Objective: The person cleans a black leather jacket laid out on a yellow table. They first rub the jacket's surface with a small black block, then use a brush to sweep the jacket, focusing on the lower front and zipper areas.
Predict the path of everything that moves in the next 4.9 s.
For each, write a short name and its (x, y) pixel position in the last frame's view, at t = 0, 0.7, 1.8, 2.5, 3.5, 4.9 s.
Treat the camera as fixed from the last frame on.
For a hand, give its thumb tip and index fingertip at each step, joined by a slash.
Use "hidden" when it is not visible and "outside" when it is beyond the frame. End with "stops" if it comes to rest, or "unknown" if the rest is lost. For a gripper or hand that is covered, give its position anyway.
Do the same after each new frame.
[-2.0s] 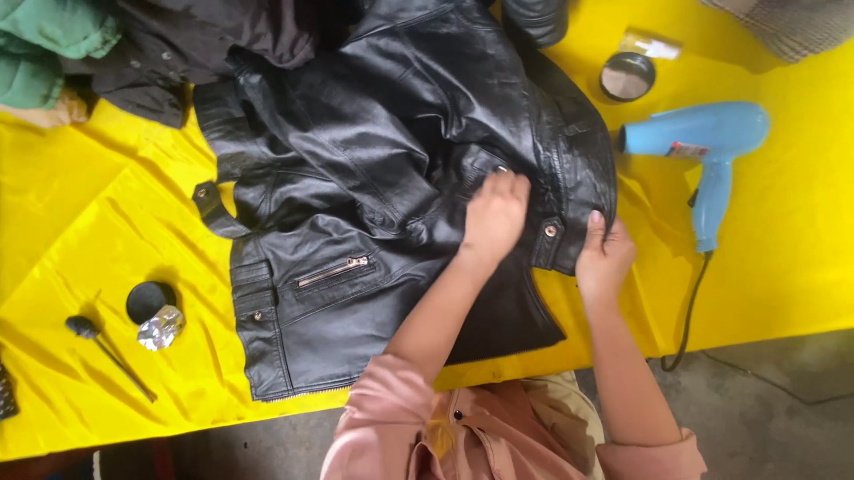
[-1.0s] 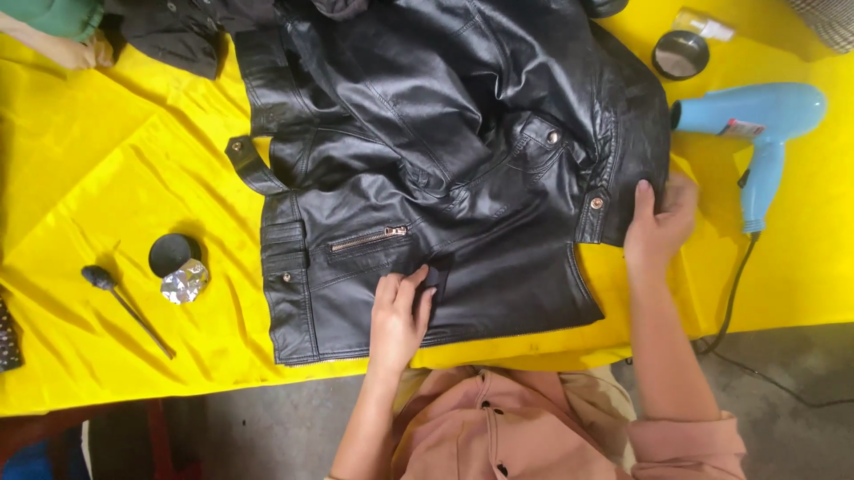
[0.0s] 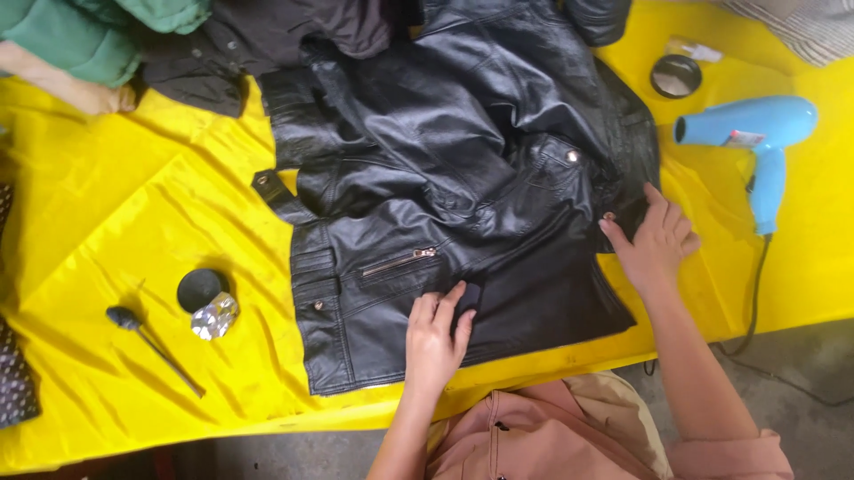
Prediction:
black leather jacket: (470, 180) (475, 179) (491, 176) (488, 174) (481, 177) (479, 165)
small black block: (468, 296) (469, 293) hidden hidden (472, 305) (357, 215)
left hand: (471, 311)/(464, 284) (483, 310)/(473, 280) (582, 212)/(584, 188) (572, 261)/(579, 238) (482, 320)/(473, 297) (380, 226)/(358, 194)
right hand: (609, 220)/(648, 189) (637, 172)/(700, 145) (638, 152)/(652, 152) (654, 145)/(663, 140) (553, 155)/(575, 143) (572, 129)/(593, 131)

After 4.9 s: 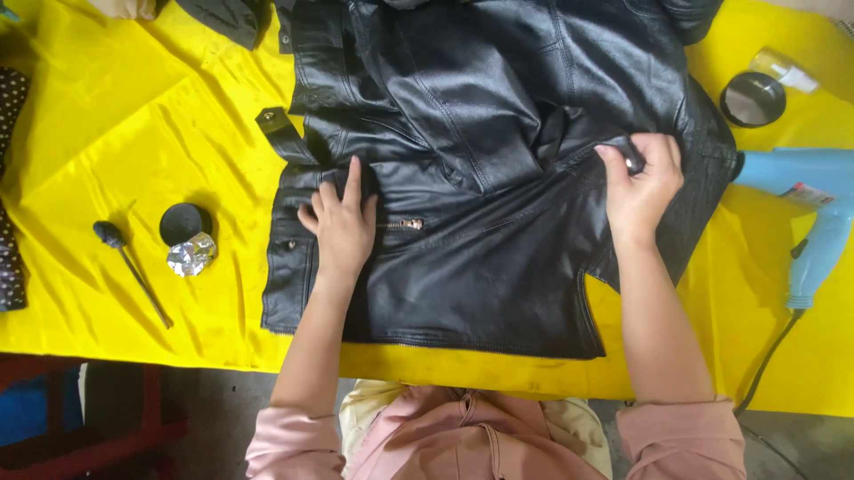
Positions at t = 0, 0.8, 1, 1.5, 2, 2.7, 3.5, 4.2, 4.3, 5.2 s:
small black block: (350, 184) (371, 214) (378, 223) (395, 247) (481, 230) (406, 209) (310, 183) (334, 186) (335, 185) (246, 166)
left hand: (372, 200)/(354, 162) (550, 280)/(561, 244) (502, 301)/(507, 267) (404, 265)/(380, 229) (498, 258)/(497, 230) (562, 290)/(572, 270) (329, 197)/(284, 163) (384, 229)/(366, 189) (383, 227)/(367, 189) (145, 300)/(133, 291)

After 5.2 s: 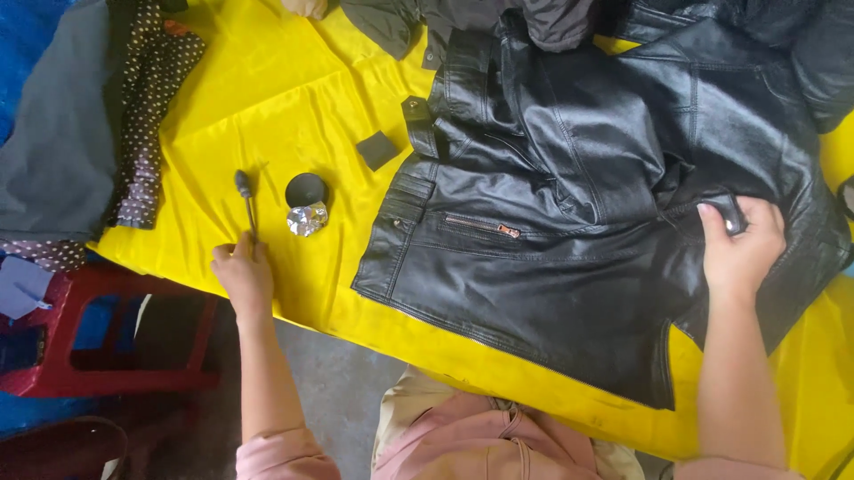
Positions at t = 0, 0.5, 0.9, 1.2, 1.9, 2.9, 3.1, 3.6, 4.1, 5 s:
thin-handled brush with dark head: (250, 209) (281, 214) (288, 212) (490, 296) (498, 292) (456, 302) (484, 306) (487, 310) (530, 325) (491, 302)
left hand: (256, 243)/(248, 234) (258, 242)/(261, 229) (273, 248)/(274, 227) (441, 345)/(464, 312) (462, 329)/(475, 305) (441, 358)/(445, 328) (444, 369)/(467, 322) (448, 356)/(470, 319) (490, 374)/(508, 340) (451, 339)/(467, 314)

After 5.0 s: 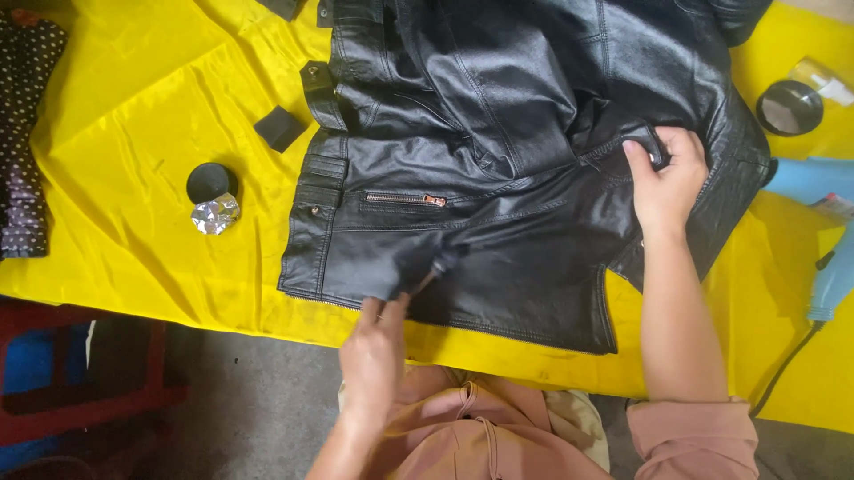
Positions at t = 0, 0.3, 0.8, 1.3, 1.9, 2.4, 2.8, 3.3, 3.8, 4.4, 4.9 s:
thin-handled brush with dark head: (428, 277) (455, 285) (478, 281) (526, 279) (565, 256) (571, 223) (579, 215) (591, 240) (571, 268) (546, 250) (558, 271)
left hand: (389, 324)/(402, 295) (416, 324)/(432, 301) (440, 318)/(458, 288) (496, 311)/(505, 289) (533, 278)/(548, 265) (533, 236)/(546, 226) (544, 230)/(559, 217) (565, 257)/(588, 242) (537, 293)/(560, 278) (506, 274)/(521, 255) (520, 294)/(539, 276)
right hand: (633, 141)/(650, 137) (635, 144)/(651, 140) (634, 142)/(650, 137) (632, 146)/(651, 139) (629, 148)/(650, 140) (629, 148)/(649, 140) (643, 153)/(660, 125) (641, 170)/(658, 128) (644, 161)/(658, 127) stops

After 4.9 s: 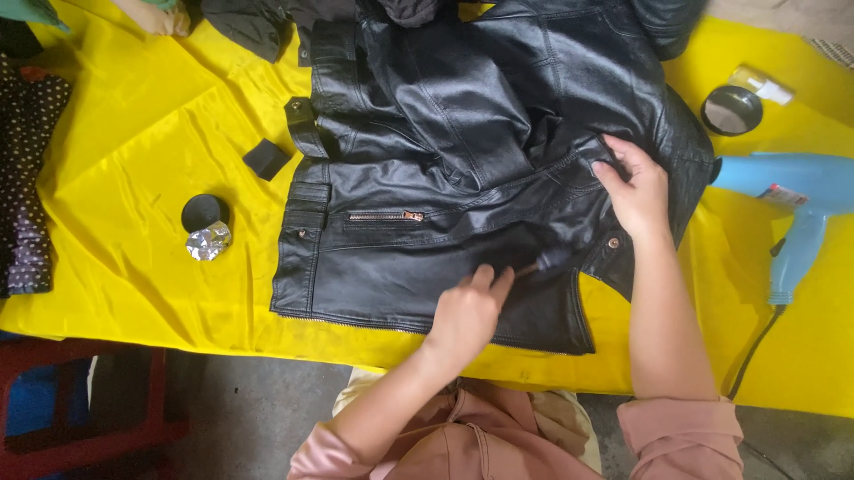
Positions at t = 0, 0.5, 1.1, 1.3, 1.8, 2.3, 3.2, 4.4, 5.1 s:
thin-handled brush with dark head: (526, 271) (549, 252) (555, 230) (541, 240) (525, 226) (524, 252) (533, 307) (520, 277) (511, 226)
left hand: (493, 294)/(509, 276) (519, 271)/(535, 257) (524, 252)/(538, 232) (505, 264)/(521, 243) (491, 252)/(505, 232) (487, 272)/(506, 254) (483, 332)/(514, 306) (478, 295)/(495, 280) (474, 250)/(490, 230)
right hand: (598, 166)/(605, 137) (602, 192)/(612, 140) (612, 192)/(619, 143) (614, 190)/(618, 143) stops

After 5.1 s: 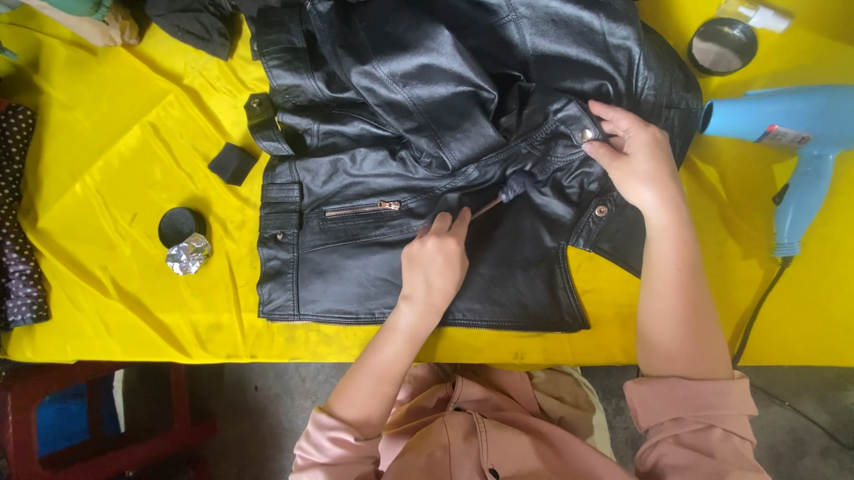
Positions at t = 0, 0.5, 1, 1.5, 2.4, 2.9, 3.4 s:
thin-handled brush with dark head: (488, 205) (504, 196) (495, 220) (456, 222) (474, 272) (485, 282) (500, 303)
left hand: (453, 235)/(468, 212) (470, 228)/(482, 203) (453, 240)/(475, 224) (410, 247)/(433, 232) (431, 287)/(453, 278) (439, 295)/(465, 287) (441, 321)/(479, 307)

